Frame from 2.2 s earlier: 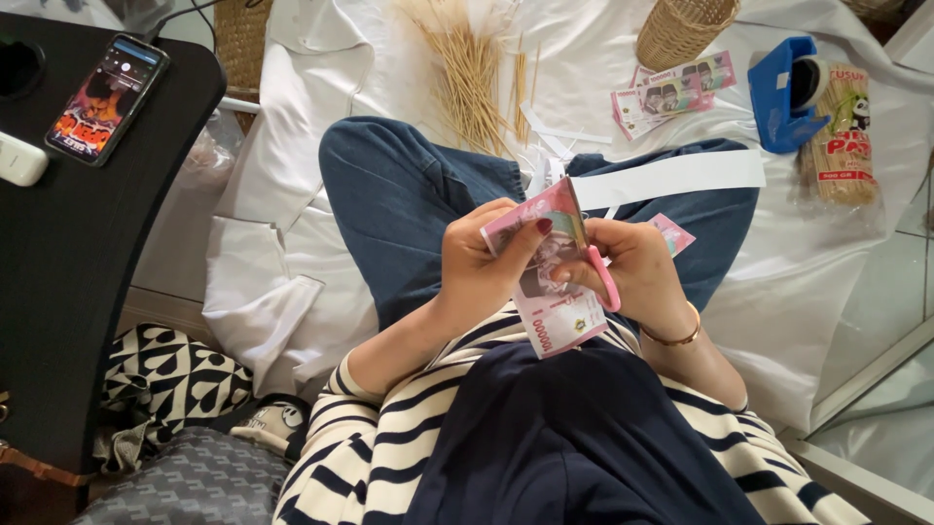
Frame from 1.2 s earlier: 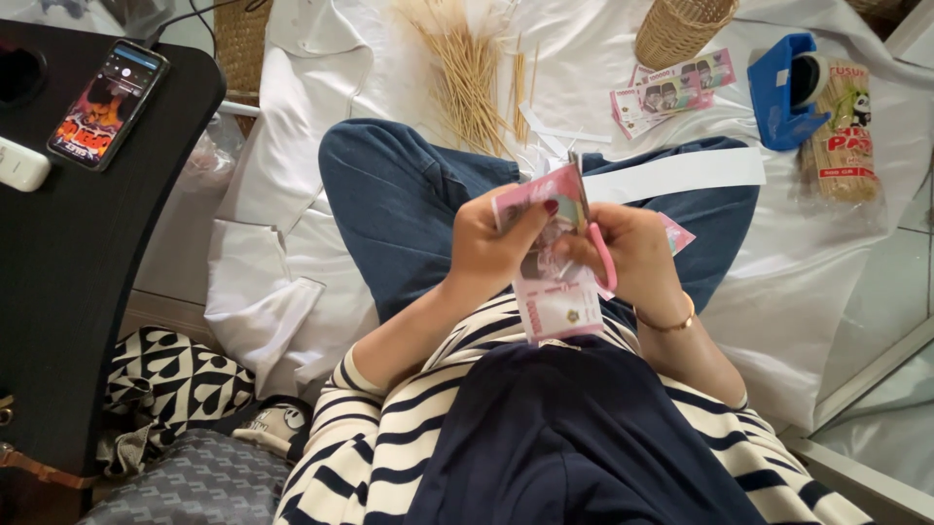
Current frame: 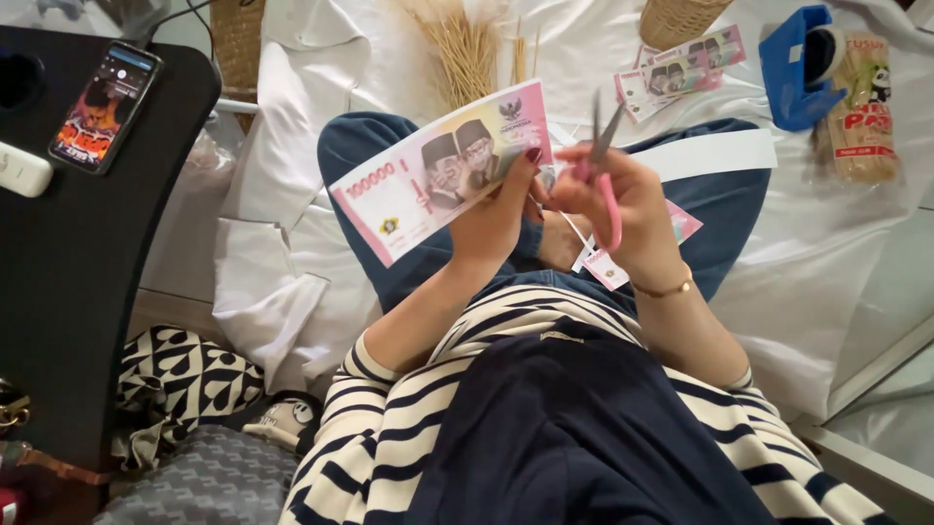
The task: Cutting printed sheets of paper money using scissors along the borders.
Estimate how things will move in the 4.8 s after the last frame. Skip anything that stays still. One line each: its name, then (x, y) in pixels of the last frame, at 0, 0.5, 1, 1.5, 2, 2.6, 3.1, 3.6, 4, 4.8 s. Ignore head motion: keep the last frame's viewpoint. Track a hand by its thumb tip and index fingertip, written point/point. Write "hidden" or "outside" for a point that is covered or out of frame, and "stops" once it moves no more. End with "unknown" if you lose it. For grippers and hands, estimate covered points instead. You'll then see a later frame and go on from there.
pink-handled scissors: (597, 174) (576, 220) stops
pink printed 100000 banknote: (442, 171) (446, 188) (444, 189) (443, 189) (444, 191) (442, 191) (441, 194) (445, 199) (446, 200) (453, 207)
left hand: (538, 150)/(541, 195) (535, 161)/(540, 204) (538, 165)/(545, 207) (539, 165)/(549, 209) (538, 168)/(551, 213) (537, 173)/(550, 216) (531, 171)/(545, 213) (539, 179)/(541, 214) (534, 182)/(539, 224) (535, 188)/(536, 196)
right hand: (545, 192)/(549, 154) (539, 246)/(539, 210) (535, 249)/(536, 215) (536, 248)/(539, 216) (541, 245)/(544, 219) (536, 246)/(540, 225) (534, 247)/(540, 225) (530, 247)/(537, 226) (530, 251)/(538, 227) (534, 247)/(542, 220)

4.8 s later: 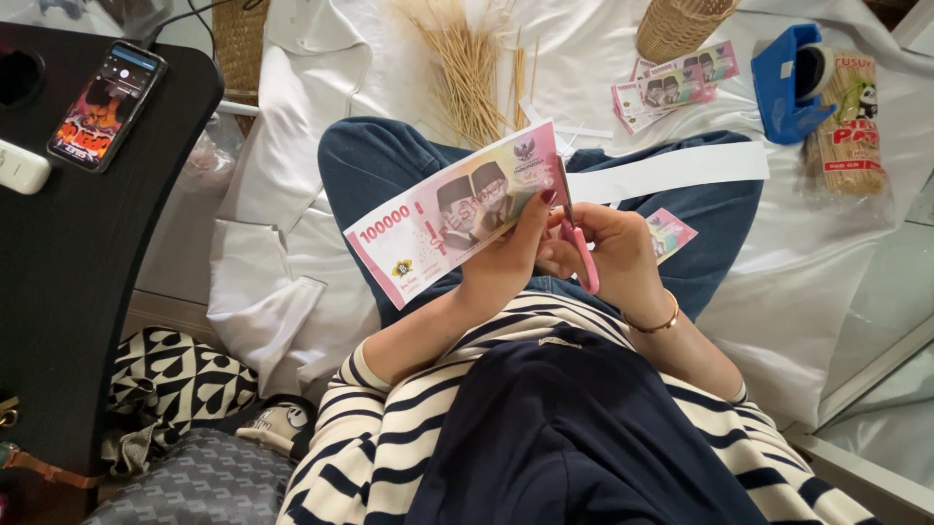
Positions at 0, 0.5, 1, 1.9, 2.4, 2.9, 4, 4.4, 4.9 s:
pink printed 100000 banknote: (457, 210) (460, 211) (462, 216) (465, 220) (468, 221) (471, 224) (476, 229) stops
left hand: (537, 193)/(538, 202) (550, 196)/(552, 199) (562, 200)/(551, 201) (560, 213)/(559, 220) (556, 213)/(550, 210) (568, 210)/(560, 216) (571, 224)/(551, 222) (575, 224)/(553, 220) (569, 230)/(551, 217)

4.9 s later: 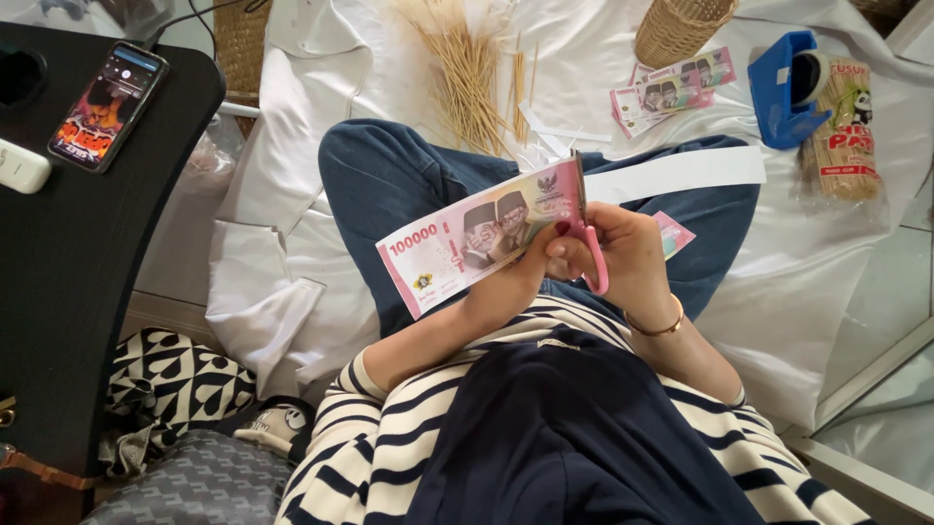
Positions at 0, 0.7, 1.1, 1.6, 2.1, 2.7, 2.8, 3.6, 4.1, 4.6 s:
pink-handled scissors: (588, 227) (659, 166) (638, 175) (654, 186) (625, 208) (636, 200) (643, 196) (628, 203) (635, 205) (627, 224)
pink printed 100000 banknote: (482, 233) (475, 219) (497, 219) (519, 213) (567, 156) (592, 135) (604, 126) (587, 141) (578, 164) (569, 181)
left hand: (570, 234)/(552, 220) (576, 221)/(555, 210) (584, 234)/(565, 225) (562, 259)/(559, 213) (545, 227)/(537, 239) (562, 231)/(554, 232) (557, 228)/(552, 224) (559, 231)/(553, 247) (577, 258)/(568, 246) (575, 248)/(564, 267)
right hand: (547, 245)/(557, 228) (609, 177)/(618, 138) (583, 195)/(598, 155) (594, 208)/(611, 156) (586, 232)/(596, 191) (581, 217)/(601, 177) (583, 208)/(606, 172) (582, 217)/(598, 179) (578, 225)/(593, 181) (583, 235)/(600, 190)

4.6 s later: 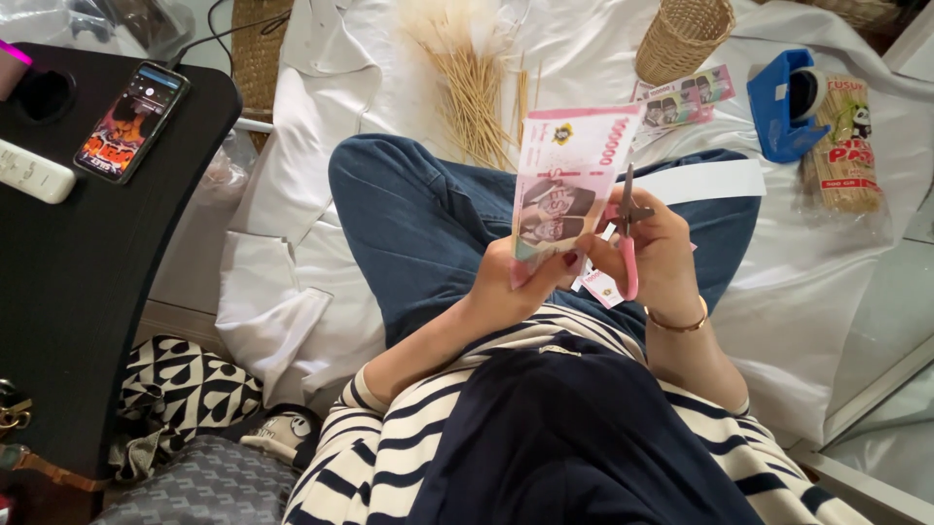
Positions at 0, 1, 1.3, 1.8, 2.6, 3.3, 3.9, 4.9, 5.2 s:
pink-handled scissors: (625, 233) (570, 256) stops
pink printed 100000 banknote: (568, 191) (444, 140) (457, 141) (468, 140) (467, 140) (467, 140) (465, 141) (473, 143) (475, 146)
left hand: (574, 255)/(563, 274) (524, 210)/(527, 248) (533, 205)/(535, 245) (540, 208)/(539, 242) (537, 205)/(537, 239) (540, 208)/(537, 230) (543, 211)/(541, 225) stops
right hand: (582, 243)/(598, 200) (544, 289)/(531, 254) stops

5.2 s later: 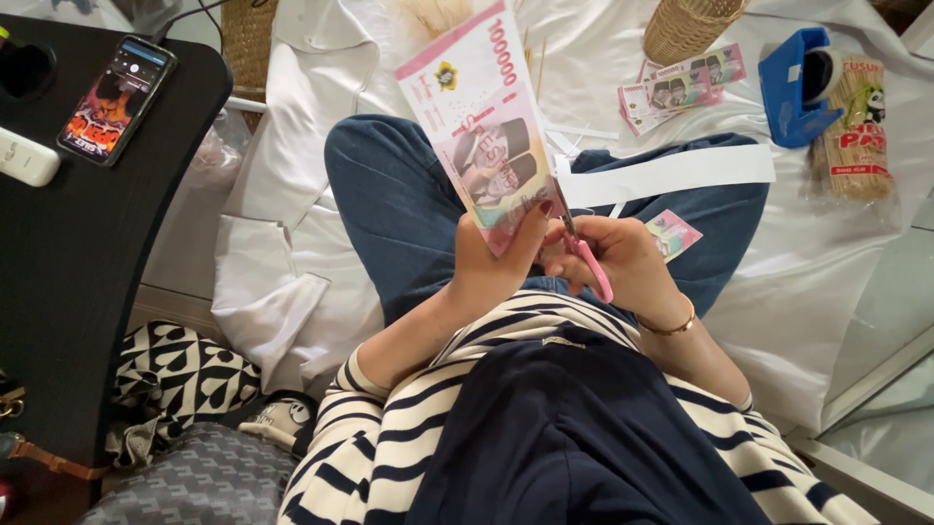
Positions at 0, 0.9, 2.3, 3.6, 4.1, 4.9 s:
pink printed 100000 banknote: (479, 128) (486, 134) (500, 157) (508, 162) (520, 167) (532, 187)
left hand: (554, 193)/(546, 220) (556, 201)/(551, 222) (508, 188)/(518, 189) (520, 195)/(528, 193) (524, 199)/(529, 195) (529, 207)/(535, 200)

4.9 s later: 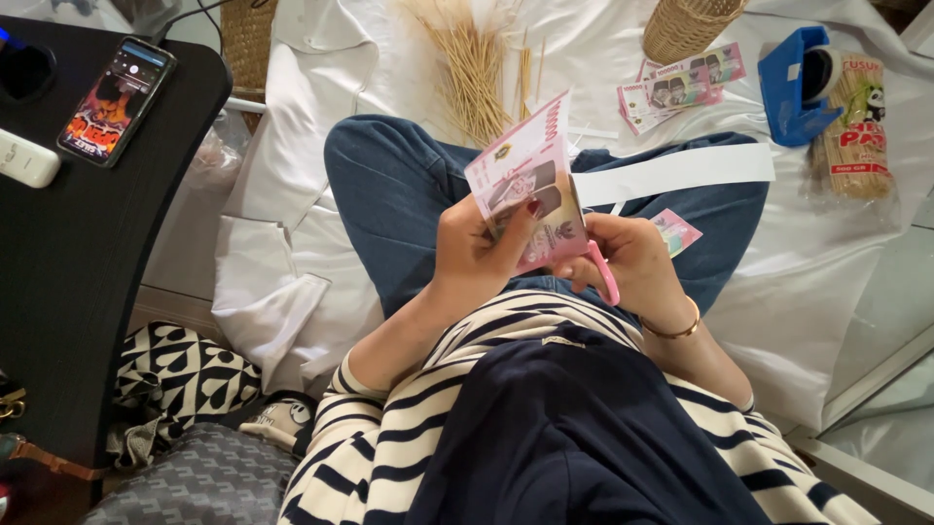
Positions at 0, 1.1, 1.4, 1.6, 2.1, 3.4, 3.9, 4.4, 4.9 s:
pink-handled scissors: (588, 242) (590, 242) (591, 240) (593, 239) (597, 239) (607, 244) (614, 252) (609, 242) (607, 242)
pink printed 100000 banknote: (531, 187) (536, 191) (537, 191) (540, 191) (544, 195) (544, 203) (544, 203) (557, 220) (557, 225)
left hand: (528, 206)/(535, 200) (534, 211)/(542, 200) (532, 216)/(540, 205) (535, 220)/(539, 209) (541, 229)/(545, 219) (534, 192)/(538, 182) (539, 198)/(539, 176) (549, 211)/(547, 189) (550, 211)/(553, 204)
right hand: (556, 270)/(559, 247) (556, 270)/(560, 250) (555, 266)/(562, 247) (558, 265)/(563, 243) (559, 266)/(565, 245) (577, 272)/(579, 252) (577, 291)/(574, 253) (580, 281)/(577, 248) (572, 273)/(573, 244)

